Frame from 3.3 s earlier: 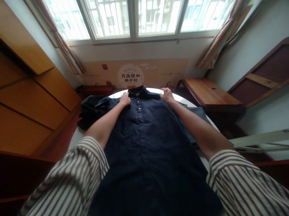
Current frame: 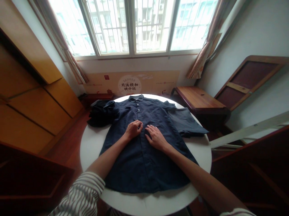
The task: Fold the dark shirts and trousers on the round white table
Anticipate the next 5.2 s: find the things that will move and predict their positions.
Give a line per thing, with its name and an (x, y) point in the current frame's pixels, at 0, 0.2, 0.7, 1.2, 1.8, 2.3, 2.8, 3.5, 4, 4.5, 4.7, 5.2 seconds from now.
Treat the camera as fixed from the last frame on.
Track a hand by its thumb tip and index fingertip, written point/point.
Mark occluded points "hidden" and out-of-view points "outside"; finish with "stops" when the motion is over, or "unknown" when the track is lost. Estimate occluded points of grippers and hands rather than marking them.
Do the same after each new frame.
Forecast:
left hand: (142, 124)/(142, 126) (142, 125)/(142, 126) (142, 124)/(142, 126) (111, 106)/(107, 105) (102, 99)/(102, 99) (121, 146)/(123, 143) (95, 177)/(107, 171) (99, 175)/(109, 170) (104, 186)/(108, 183) unknown
right hand: (146, 135)/(145, 128) (146, 135)/(145, 129) (146, 135)/(145, 129) (146, 135)/(145, 129) (146, 135)/(145, 129) (145, 135)/(144, 130) (186, 180)/(172, 170) (203, 173)/(186, 170) (200, 171)/(192, 174) (110, 158)/(108, 143) (108, 166)/(106, 151) (108, 165)/(106, 151)

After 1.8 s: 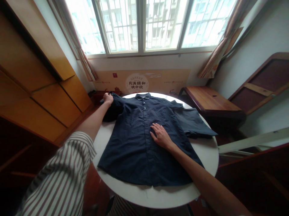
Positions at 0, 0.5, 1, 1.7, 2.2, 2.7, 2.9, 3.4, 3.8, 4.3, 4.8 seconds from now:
left hand: (110, 95)/(111, 95) (126, 141)/(128, 138) (102, 166)/(113, 162) (106, 165)/(114, 161) (110, 175)/(114, 172) unknown
right hand: (151, 133)/(150, 127) (150, 133)/(150, 127) (189, 180)/(175, 169) (207, 175)/(190, 169) (205, 172)/(195, 174) (116, 150)/(115, 136) (114, 158)/(112, 144) (114, 157)/(112, 144) (114, 168)/(111, 153) (175, 96)/(178, 104) (170, 101)/(169, 98)

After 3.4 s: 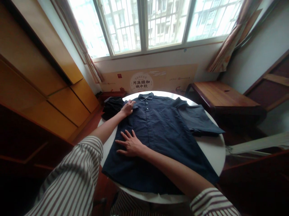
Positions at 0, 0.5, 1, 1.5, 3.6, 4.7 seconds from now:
navy button-up shirt: (152, 136) (152, 137) (153, 137) (152, 138) (150, 136) (149, 109)
left hand: (132, 109)/(134, 104) (135, 112)/(135, 110) (137, 112)/(136, 111) (137, 112)/(136, 110) (91, 176)/(102, 175) (116, 90)/(117, 91)
right hand: (117, 154)/(115, 141) (116, 163)/(114, 150) (177, 93)/(181, 101) (173, 99)/(172, 95) (234, 193)/(218, 184) (183, 89)/(181, 90)

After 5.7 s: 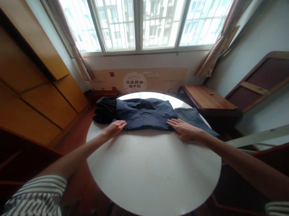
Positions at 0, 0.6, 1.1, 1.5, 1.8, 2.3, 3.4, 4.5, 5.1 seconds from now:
navy button-up shirt: (145, 115) (148, 115) (148, 146) (148, 142) (149, 143) (151, 145) (149, 143) (147, 143) (149, 141)
left hand: (120, 125)/(126, 125) (107, 116)/(111, 113) (113, 101)/(111, 99) (130, 141)/(133, 133) (114, 156)/(121, 147) (108, 156)/(116, 154) (106, 156)/(112, 149) (128, 121)/(128, 116) (128, 118)/(127, 116)
right hand: (179, 132)/(166, 123) (194, 115)/(187, 112) (194, 99)/(193, 92) (158, 152)/(152, 138) (175, 170)/(166, 153) (185, 159)/(173, 158) (199, 164)/(191, 155) (156, 119)/(160, 115) (173, 118)/(171, 116)

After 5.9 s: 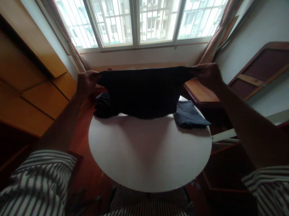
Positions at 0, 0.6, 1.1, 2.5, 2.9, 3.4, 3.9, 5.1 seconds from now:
navy button-up shirt: (144, 91) (145, 137) (143, 137) (143, 137) (145, 137) (163, 133) (165, 137) (164, 138)
left hand: (102, 76)/(101, 76) (90, 173)/(101, 167) (136, 124)/(137, 118) (109, 138)/(106, 140) (121, 132)/(119, 120) (190, 156)/(189, 136) (145, 114)/(144, 109) (150, 115)/(148, 114)
right hand: (189, 70)/(187, 72) (206, 165)/(193, 158) (140, 123)/(141, 116) (133, 126)/(132, 119) (133, 118)/(130, 121) (163, 113)/(162, 111) (169, 134)/(174, 116) (172, 113)/(171, 108)

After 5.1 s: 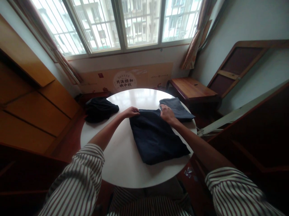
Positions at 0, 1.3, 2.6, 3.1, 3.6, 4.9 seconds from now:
navy button-up shirt: (156, 135) (155, 135) (160, 125) (145, 128) (145, 129) (144, 135)
left hand: (140, 115)/(139, 115) (143, 112)/(141, 113) (135, 122)/(136, 120) unknown
right hand: (161, 111)/(160, 106) (165, 136)/(168, 119) unknown

